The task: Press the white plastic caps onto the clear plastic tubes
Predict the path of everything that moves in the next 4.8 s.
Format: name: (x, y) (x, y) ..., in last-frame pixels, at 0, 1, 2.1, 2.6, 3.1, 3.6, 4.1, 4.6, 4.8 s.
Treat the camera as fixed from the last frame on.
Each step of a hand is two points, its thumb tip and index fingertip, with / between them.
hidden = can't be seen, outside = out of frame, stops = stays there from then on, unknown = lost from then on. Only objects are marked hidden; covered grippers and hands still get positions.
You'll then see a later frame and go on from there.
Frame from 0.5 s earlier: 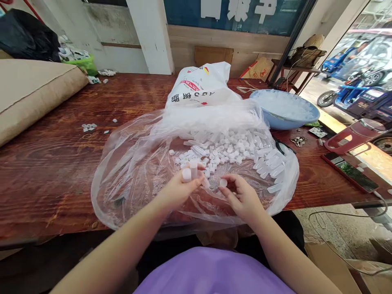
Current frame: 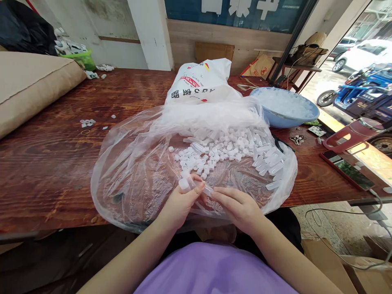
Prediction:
bunch of clear plastic tubes: (191, 184) (191, 193) (235, 233) hidden hidden hidden hidden hidden hidden
white plastic cap: (211, 193) (215, 194) (242, 251) hidden hidden hidden hidden hidden hidden
left hand: (206, 183)/(201, 182) (203, 188)/(197, 186) (246, 234)/(240, 238) (235, 212)/(231, 210) (209, 254)/(209, 253) (187, 140)/(197, 132) (189, 143)/(197, 138) (191, 141)/(196, 137) (199, 171)/(205, 165)
right hand: (219, 200)/(210, 194) (214, 189)/(214, 201) (217, 172)/(211, 169) (215, 173)/(217, 171) (219, 172)/(220, 169) (221, 178)/(218, 175) (220, 178)/(217, 176) (226, 173)/(223, 169) (226, 177)/(224, 169)

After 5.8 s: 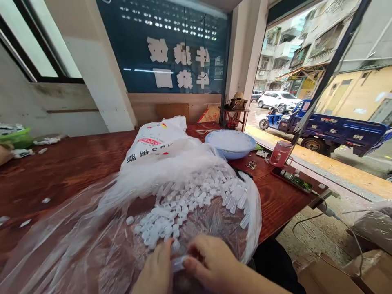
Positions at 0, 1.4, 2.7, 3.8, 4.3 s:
bunch of clear plastic tubes: (177, 264) (159, 284) outside outside outside
white plastic cap: (186, 261) (163, 285) hidden hidden hidden
left hand: (159, 262)/(170, 243) (141, 293)/(150, 270) outside outside outside
right hand: (181, 267)/(185, 260) (160, 292)/outside (175, 289)/(174, 289) (170, 290)/outside (168, 291)/(166, 286)

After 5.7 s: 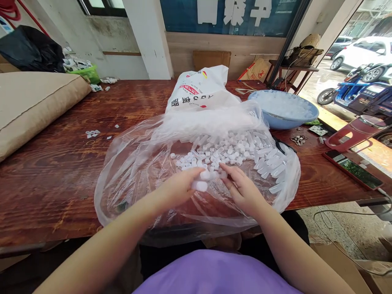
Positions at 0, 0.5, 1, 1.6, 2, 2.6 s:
bunch of clear plastic tubes: (201, 181) (197, 204) (199, 204) (219, 230) (225, 230) (235, 235)
white plastic cap: hidden (216, 212) (220, 208) (235, 228) (238, 231) hidden
left hand: (194, 184)/(206, 174) (207, 219)/(202, 223) (210, 218)/(205, 224) (223, 234)/(220, 237) (235, 243)/(228, 246) (246, 246)/(232, 247)
right hand: (224, 179)/(217, 167) (227, 216)/(212, 214) (220, 213)/(216, 207) (230, 211)/(231, 223) (238, 218)/(239, 234) (238, 164)/(235, 159)

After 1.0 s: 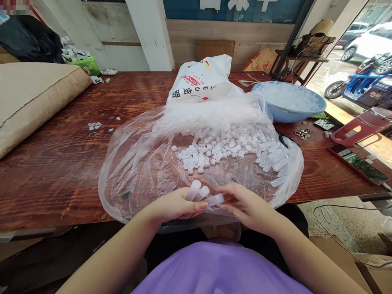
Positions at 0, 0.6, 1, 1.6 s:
bunch of clear plastic tubes: (200, 194) (219, 220) (225, 220) (234, 225)
white plastic cap: (220, 198) (235, 218) (238, 221) hidden
left hand: (210, 208)/(205, 213) (223, 224)/(220, 226) (235, 231)/(227, 234) (245, 235)/(232, 235)
right hand: (220, 203)/(216, 197) (230, 202)/(230, 213) (238, 208)/(238, 223) (239, 157)/(236, 152)

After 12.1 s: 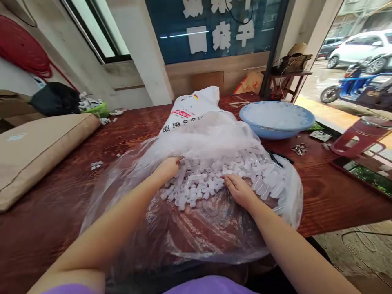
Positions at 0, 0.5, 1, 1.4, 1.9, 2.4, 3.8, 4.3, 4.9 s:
clear plastic tube: hidden hidden (176, 206) (179, 244) (189, 244) (190, 254) (178, 245) (180, 253) (175, 258)
white plastic cap: hidden hidden (205, 233) (194, 248) (204, 243) (201, 253) (178, 243) (182, 249) (178, 251)
clear plastic tube: hidden hidden hidden hidden hidden hidden (187, 235) (192, 252) (186, 270)
white plastic cap: hidden hidden hidden hidden hidden hidden hidden (205, 245) (204, 258)
right hand: (225, 178)/(220, 178) (224, 195)/(219, 193) (206, 240)/(203, 233) (207, 255)/(192, 251) (202, 248)/(202, 238) (199, 233)/(204, 260) (223, 195)/(215, 192) (198, 261)/(192, 250) (190, 277)/(211, 289)

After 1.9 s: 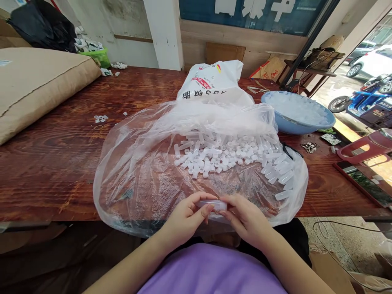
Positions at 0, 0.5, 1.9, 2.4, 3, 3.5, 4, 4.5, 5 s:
clear plastic tube: (209, 204) (209, 212) (198, 204) (203, 209) (202, 211) (190, 188) (196, 199) (199, 203) (201, 208)
white plastic cap: (223, 206) (218, 213) (198, 202) (204, 207) (204, 207) (192, 186) (198, 197) (200, 199) (204, 206)
clear plastic tube: hidden hidden (206, 198) (214, 210) (213, 222) (201, 184) (208, 196) (216, 206) (215, 208)
white plastic cap: hidden hidden hidden (223, 207) (222, 217) (218, 208) (223, 192) (226, 202) (223, 206)
left hand: (215, 205)/(216, 201) (213, 213)/(214, 213) (202, 206)/(209, 200) (222, 219)/(222, 223) (215, 235)/(213, 239) (207, 190)/(205, 185) (211, 203)/(209, 195) (216, 212)/(216, 216) (212, 214)/(215, 209)
right hand: (224, 209)/(220, 202) (219, 197)/(219, 219) (235, 172)/(226, 169) (223, 217)/(216, 208) (218, 227)/(232, 238) (226, 190)/(222, 187) (224, 198)/(221, 193) (223, 210)/(217, 198) (218, 208)/(220, 213)

